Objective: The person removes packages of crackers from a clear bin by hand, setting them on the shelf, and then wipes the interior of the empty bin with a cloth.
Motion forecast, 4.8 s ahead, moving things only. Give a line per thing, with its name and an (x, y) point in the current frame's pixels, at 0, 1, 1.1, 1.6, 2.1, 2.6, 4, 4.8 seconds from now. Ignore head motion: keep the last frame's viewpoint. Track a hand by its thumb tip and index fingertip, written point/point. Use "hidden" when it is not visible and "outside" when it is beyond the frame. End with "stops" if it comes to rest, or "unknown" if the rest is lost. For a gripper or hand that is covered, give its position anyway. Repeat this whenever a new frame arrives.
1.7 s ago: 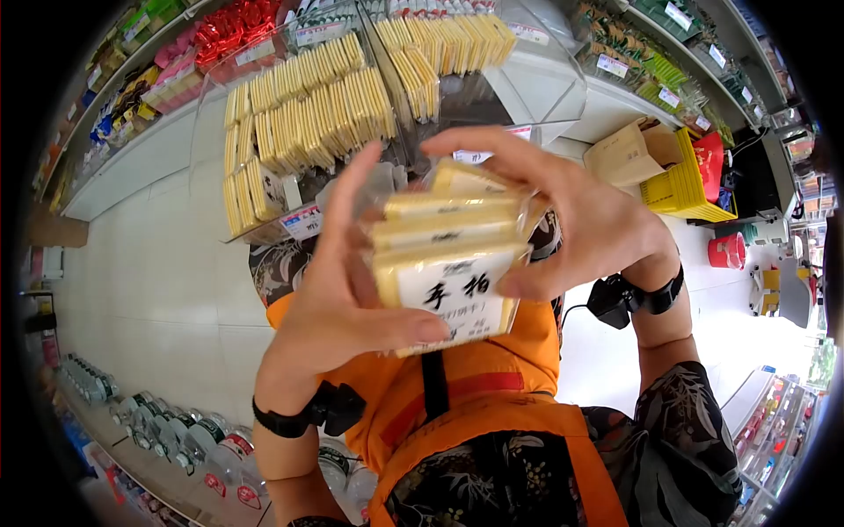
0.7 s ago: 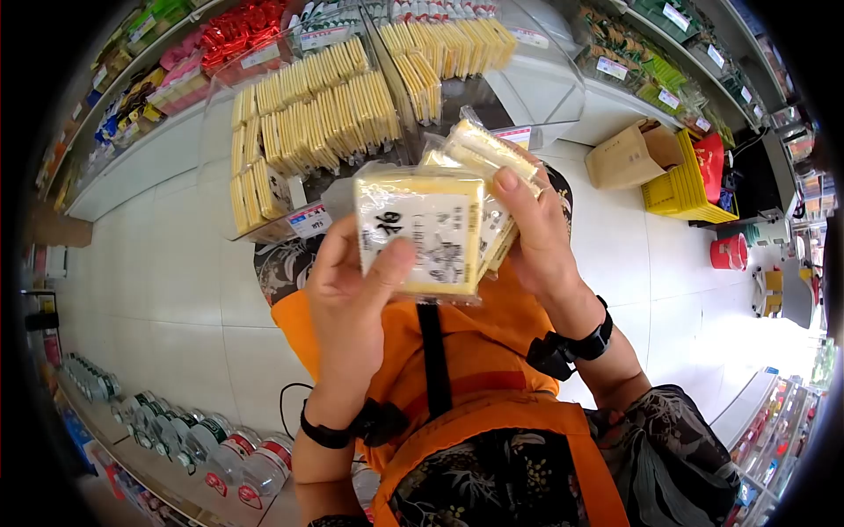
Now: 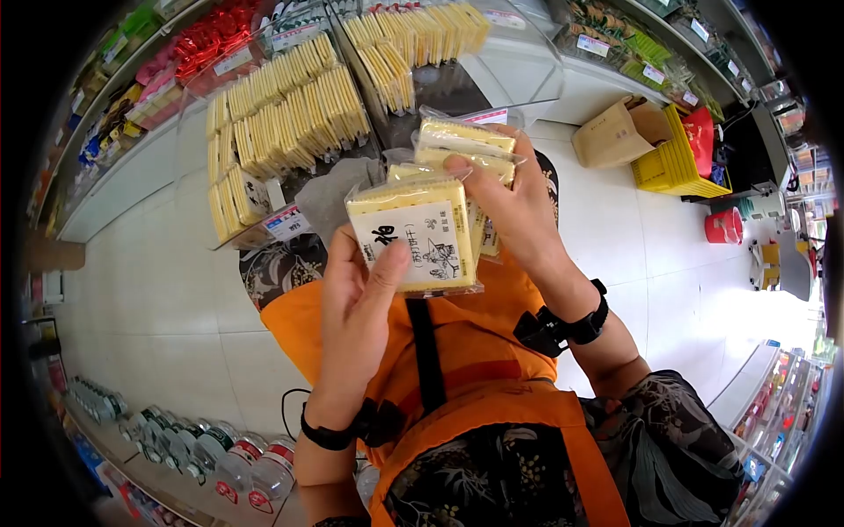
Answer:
stack of yellow cracker packs: (429, 217) (426, 221) (426, 223) (318, 229) (360, 220) (249, 215) (260, 168) (266, 153)
left hand: (394, 245)/(392, 215) (375, 251)/(387, 215) (377, 252)/(386, 217) (266, 276)/(316, 211) (298, 245)/(341, 193) (232, 198)/(226, 165) (298, 125)/(262, 103) (251, 190)/(255, 133)
right hand: (447, 161)/(474, 133) (475, 144)/(476, 140) (488, 142)/(477, 139) (498, 138)/(469, 127) (471, 152)/(445, 138) (340, 179)/(341, 141) (267, 185)/(303, 134) (277, 187)/(312, 150)

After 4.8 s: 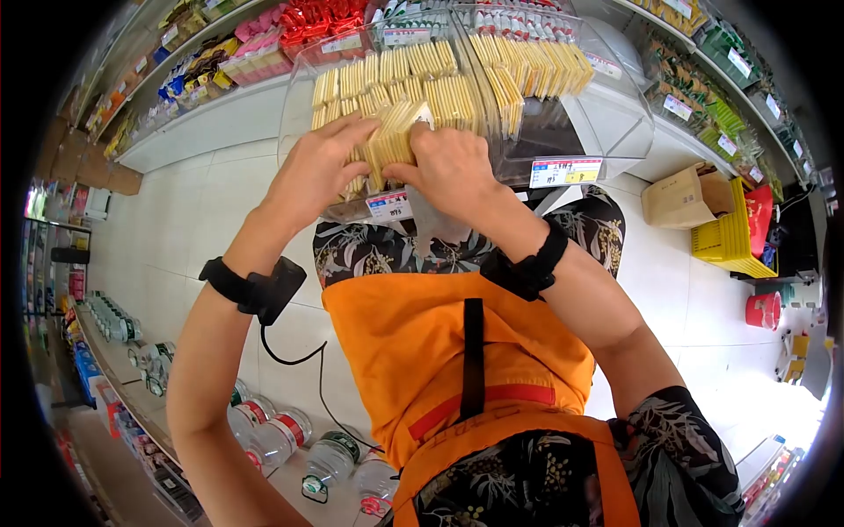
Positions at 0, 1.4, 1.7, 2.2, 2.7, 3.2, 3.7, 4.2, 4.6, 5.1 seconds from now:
stack of yellow cracker packs: (505, 99) (505, 99) (505, 99) (502, 95) (526, 94) (550, 195) (553, 206) (530, 225) (524, 207) (521, 240)
left hand: (359, 171)/(376, 119) (401, 179)/(385, 127) (415, 181)/(403, 132) (402, 159)/(398, 126) (401, 188)/(406, 157) (538, 227)/(505, 140) (395, 189)/(448, 164) (491, 240)/(487, 197) (393, 233)/(443, 197) (490, 230)/(485, 189)
right hand: (385, 176)/(424, 151) (403, 171)/(425, 174) (465, 105)/(454, 78) (498, 104)/(529, 84) (536, 101)/(563, 69) (589, 203)/(591, 132) (599, 177)/(582, 155) (579, 185)/(579, 163) (632, 159)/(592, 164) (616, 172)/(565, 160)

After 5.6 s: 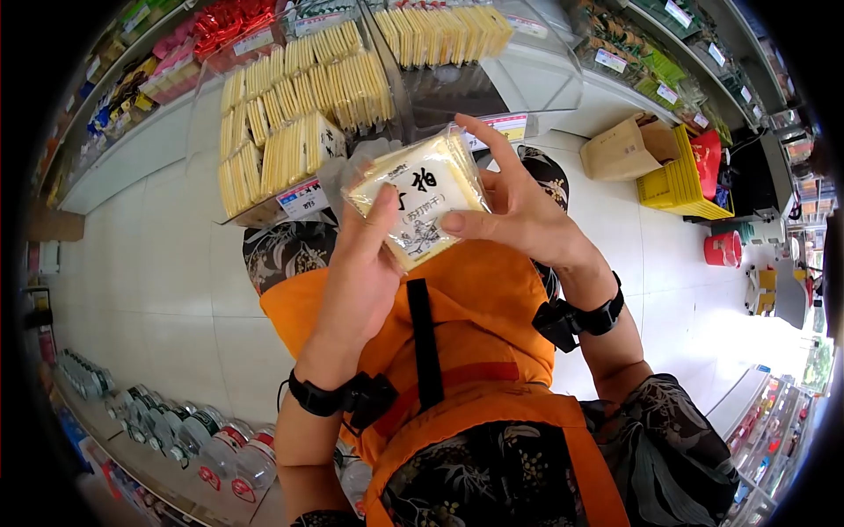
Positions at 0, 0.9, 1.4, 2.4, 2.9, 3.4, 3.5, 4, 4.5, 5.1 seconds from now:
stack of yellow cracker packs: (415, 198) (426, 172) (462, 174) (371, 119) (365, 114) (355, 139) (338, 147) (335, 131) (338, 123) (354, 126)
gray cloth: (346, 169) (346, 169) (346, 169) (346, 169) (346, 169) (314, 192) (263, 206) (237, 232) (296, 246) (317, 255)
left hand: (391, 190)/(394, 159) (430, 229)/(379, 164) (424, 244)/(376, 169) (343, 183)/(334, 159) (336, 187)/(334, 165) (282, 179)/(280, 163) (201, 197)/(200, 180) (201, 158)/(212, 141) (290, 174)/(276, 163) (301, 181)/(293, 152)
right hand: (446, 224)/(461, 129) (541, 158)/(463, 154) (510, 166)/(467, 121) (321, 124)/(352, 97) (312, 109)/(323, 67) (302, 120)/(327, 88) (301, 116)/(326, 81) (338, 156)/(346, 131) (307, 190)/(324, 131) (446, 14)/outside

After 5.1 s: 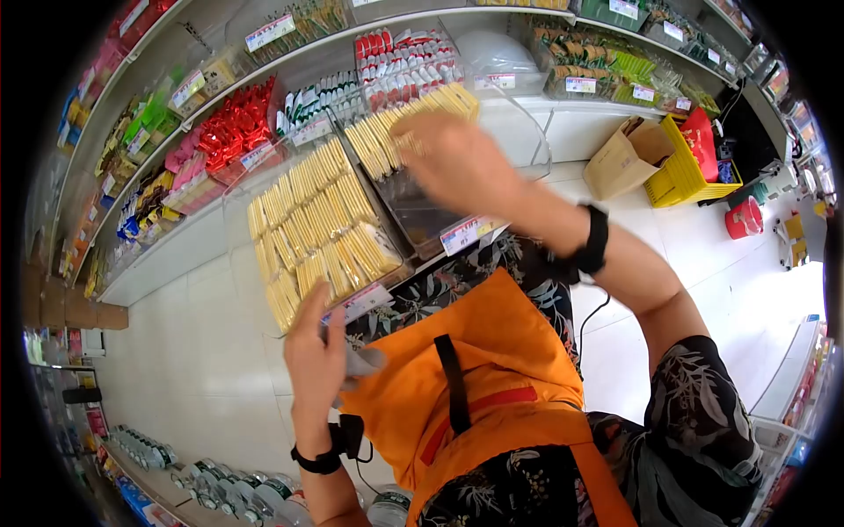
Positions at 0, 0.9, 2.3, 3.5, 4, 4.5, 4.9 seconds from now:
single yellow cracker pack: (467, 101) (466, 110) (402, 245) (344, 245) (351, 232) (352, 241) (375, 234)
gray cloth: (361, 362) (386, 333) (411, 347) (316, 307) (339, 274) (349, 289) (353, 300)
left hand: (337, 311)/(324, 286) (363, 289)/(358, 265) (384, 258)/(404, 251) (320, 232)/(316, 247) (334, 204)/(334, 223) (352, 221)/(357, 231) (375, 226)/(359, 247)
right hand: (404, 157)/(399, 136) (475, 114)/(474, 106) (451, 267)/(431, 231) (405, 309)/(380, 277) (399, 296)/(379, 277) (397, 302)/(378, 279) (409, 314)/(389, 282)

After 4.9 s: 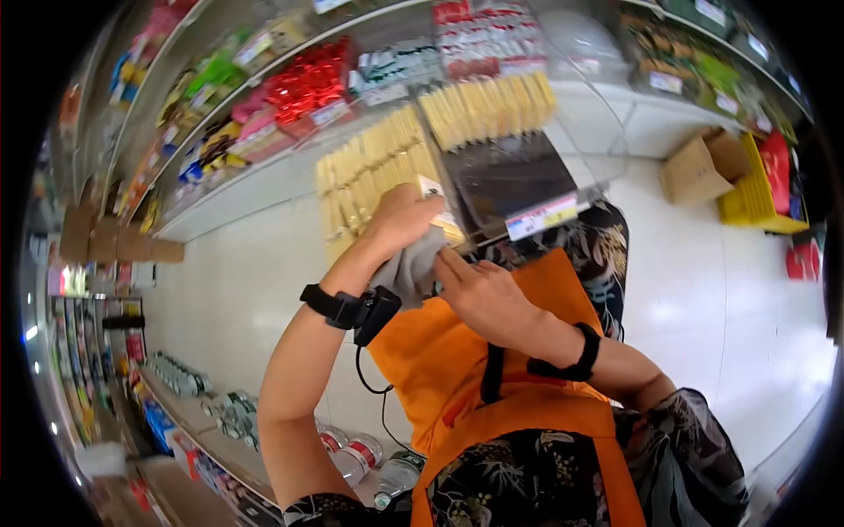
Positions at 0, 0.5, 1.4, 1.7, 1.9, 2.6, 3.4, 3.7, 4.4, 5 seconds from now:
stack of yellow cracker packs: (527, 101) (527, 101) (527, 101) (527, 101) (527, 101) (518, 100) (542, 155) (538, 161) (496, 234) (406, 188)
gray cloth: (411, 270) (403, 272) (410, 275) (405, 285) (413, 279) (422, 279) (428, 302) (440, 308) (452, 328) (449, 293)
left hand: (443, 202)/(425, 220) (428, 193)/(411, 207) (448, 216)/(440, 206) (449, 237)/(444, 222) (456, 230)/(446, 217) (451, 218)/(446, 216) (434, 236)/(435, 238) (446, 240)/(446, 241) (467, 252)/(473, 216) (379, 223)/(413, 196)
right hand: (464, 293)/(449, 260) (470, 294)/(444, 257) (475, 263)/(461, 246) (480, 261)/(460, 242) (478, 267)/(458, 243) (518, 107)/(532, 79) (542, 156)/(544, 110) (540, 177)/(536, 117) (506, 276)/(489, 146) (459, 294)/(490, 189)

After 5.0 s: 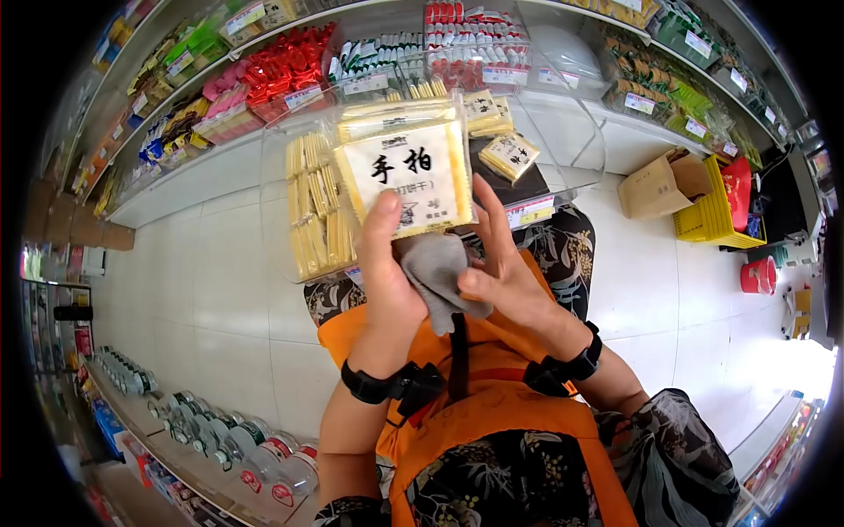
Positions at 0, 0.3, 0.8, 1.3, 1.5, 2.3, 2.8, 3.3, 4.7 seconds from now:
stack of yellow cracker packs: (404, 165) (429, 169) (495, 213) (484, 219) (474, 219) (468, 214) (494, 232) (508, 251) (307, 136)
gray cloth: (442, 277) (477, 285) (516, 295) (518, 296) (521, 283) (523, 280) (526, 300) (536, 326) (507, 265)
left hand: (379, 194)/(411, 173) (414, 205)/(428, 174) (478, 260)/(412, 196) (478, 253)/(424, 196) (455, 240)/(442, 205) (409, 239)/(403, 208) (495, 269)/(464, 220) (532, 288)/(449, 200) (309, 123)/(275, 96)
right hand: (456, 277)/(481, 178) (473, 246)/(499, 169) (509, 224)/(508, 173) (542, 248)/(509, 165) (520, 239)/(508, 168) (523, 209)/(528, 179) (546, 208)/(541, 176) (582, 218)/(533, 181) (411, 251)/(423, 244)

